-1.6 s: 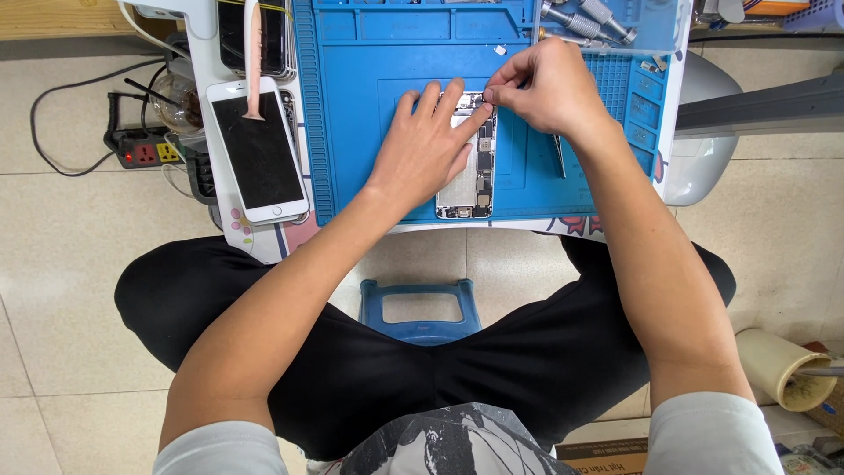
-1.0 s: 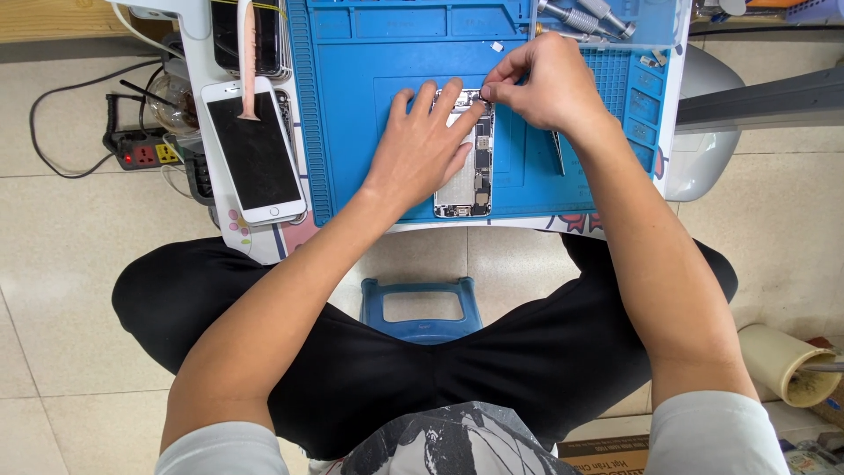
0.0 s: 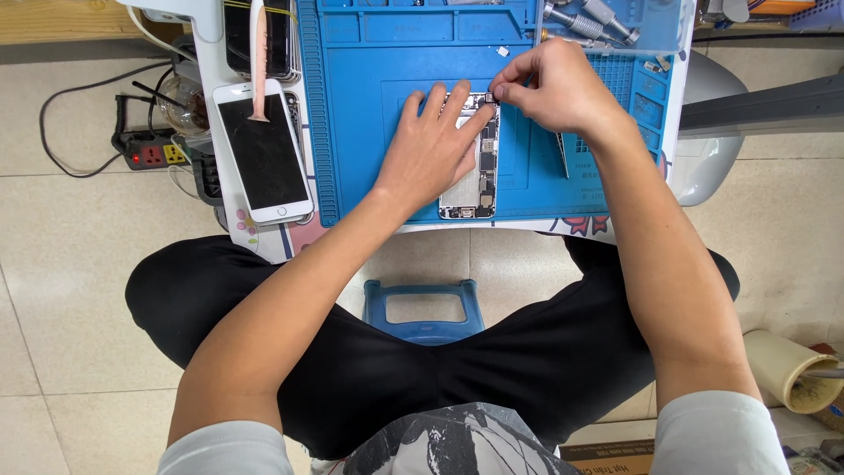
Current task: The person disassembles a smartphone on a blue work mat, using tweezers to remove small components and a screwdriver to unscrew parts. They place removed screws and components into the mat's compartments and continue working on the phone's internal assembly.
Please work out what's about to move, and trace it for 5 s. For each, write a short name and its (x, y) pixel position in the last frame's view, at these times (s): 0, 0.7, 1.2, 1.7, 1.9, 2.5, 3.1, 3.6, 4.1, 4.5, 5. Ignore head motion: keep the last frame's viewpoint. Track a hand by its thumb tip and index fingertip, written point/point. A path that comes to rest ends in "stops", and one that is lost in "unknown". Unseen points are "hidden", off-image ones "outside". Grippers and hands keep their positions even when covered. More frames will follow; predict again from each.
tiny silver metal bracket: (502, 51) (502, 51) (502, 51) (505, 60) (506, 62) (509, 70) (513, 82) (519, 79) (508, 96) (502, 100) (503, 102)
right hand: (496, 88)/(491, 92) (487, 90)/(493, 94) (500, 71)/(500, 79) (502, 57)/(509, 54) (502, 55)/(515, 57) (511, 72)/(518, 70) (520, 86)/(520, 85) (520, 84)/(527, 81) (517, 99)/(516, 97) (515, 103)/(509, 94) (517, 102)/(516, 98)

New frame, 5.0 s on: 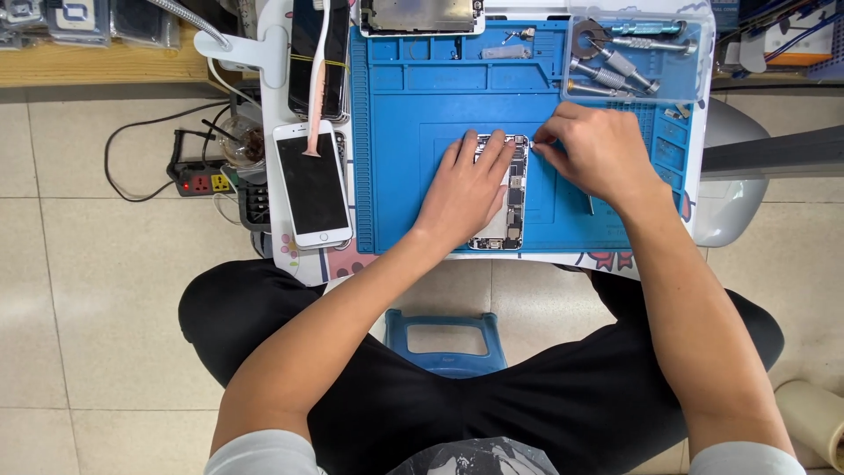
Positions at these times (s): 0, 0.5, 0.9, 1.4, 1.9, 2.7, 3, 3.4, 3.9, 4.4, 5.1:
metal tweezers: (591, 205) (591, 205) (591, 205) (591, 205) (591, 205) (591, 205) (591, 205) (571, 171) (546, 136) (561, 115) (556, 113)
right hand: (546, 144)/(545, 141) (528, 140)/(529, 138) (527, 142)/(527, 140) (522, 136)/(528, 139) (518, 135)/(525, 137) (541, 129)/(528, 135) (574, 134)/(575, 127) (575, 165)/(572, 163) (583, 115)/(574, 103) (562, 99)/(558, 110) (558, 95)/(552, 106)

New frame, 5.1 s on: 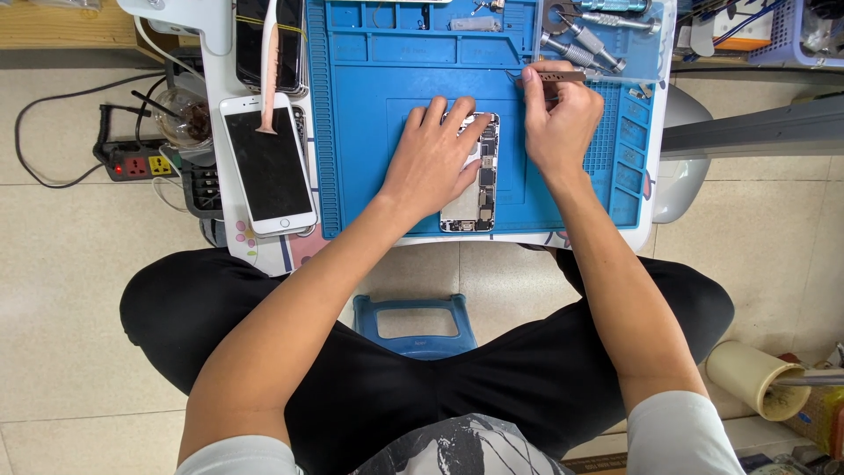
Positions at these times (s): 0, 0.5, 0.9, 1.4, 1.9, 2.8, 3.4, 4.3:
metal tweezers: (551, 77) (553, 75) (554, 77) (536, 140) (533, 149) (527, 148) (526, 140) (524, 141)
right hand: (530, 69)/(523, 81) (530, 69)/(523, 82) (532, 70)/(524, 87) (519, 130)/(520, 131) (509, 135)/(511, 139) (513, 136)/(513, 135) (516, 131)/(513, 132) (517, 129)/(514, 133)

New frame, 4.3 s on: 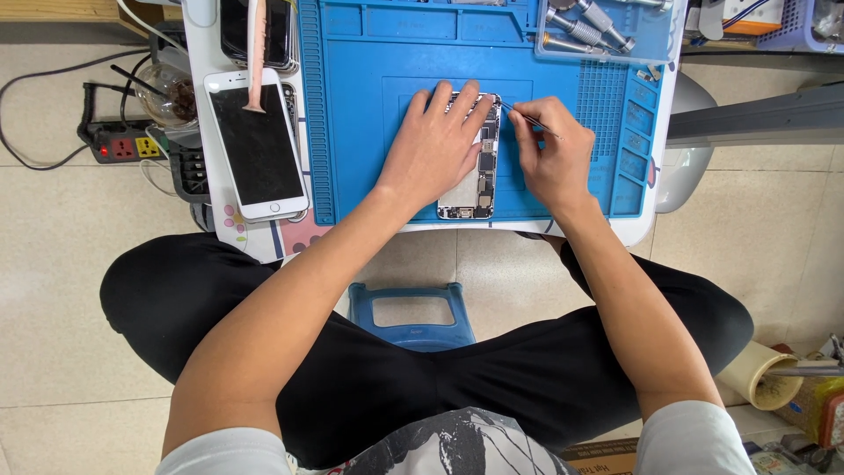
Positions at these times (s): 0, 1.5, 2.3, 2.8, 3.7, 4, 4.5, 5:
metal tweezers: (530, 119) (600, 105) stops
silver precision screwdriver: (599, 18) (599, 18) (600, 38) (565, 79) (539, 80) (535, 82) stops
right hand: (519, 112)/(515, 115) (612, 57)/(594, 52) (592, 41)/(605, 34) (538, 94)/(544, 92) (511, 88)/(512, 85) (509, 90)/(510, 85) (505, 92)/(508, 88) (502, 92)/(528, 41)

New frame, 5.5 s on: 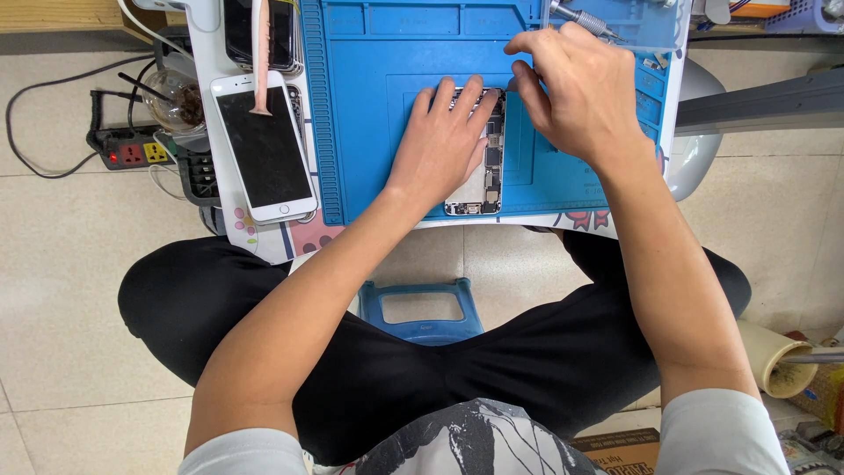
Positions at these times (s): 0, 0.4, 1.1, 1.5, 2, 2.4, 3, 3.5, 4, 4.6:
silver precision screwdriver: (522, 82) (518, 83) (517, 81) (521, 77) (518, 81) (522, 78) (543, 69) (523, 84) (510, 99) (506, 95)
left hand: (486, 139)/(490, 89) (486, 139)/(492, 88) (485, 139)/(491, 89) (485, 139)/(492, 88) (487, 144)/(491, 93) (484, 147)/(492, 94) (487, 148)/(492, 94) (485, 153)/(489, 98) (483, 153)/(488, 106) (483, 154)/(487, 107)
right hand: (520, 58)/(515, 51) (520, 61)/(515, 56) (511, 54)/(520, 57) (524, 49)/(526, 56) (517, 53)/(516, 56) (529, 51)/(524, 47) (510, 76)/(515, 41) (515, 80)/(511, 76) (507, 96)/(503, 90) (509, 95)/(502, 90)

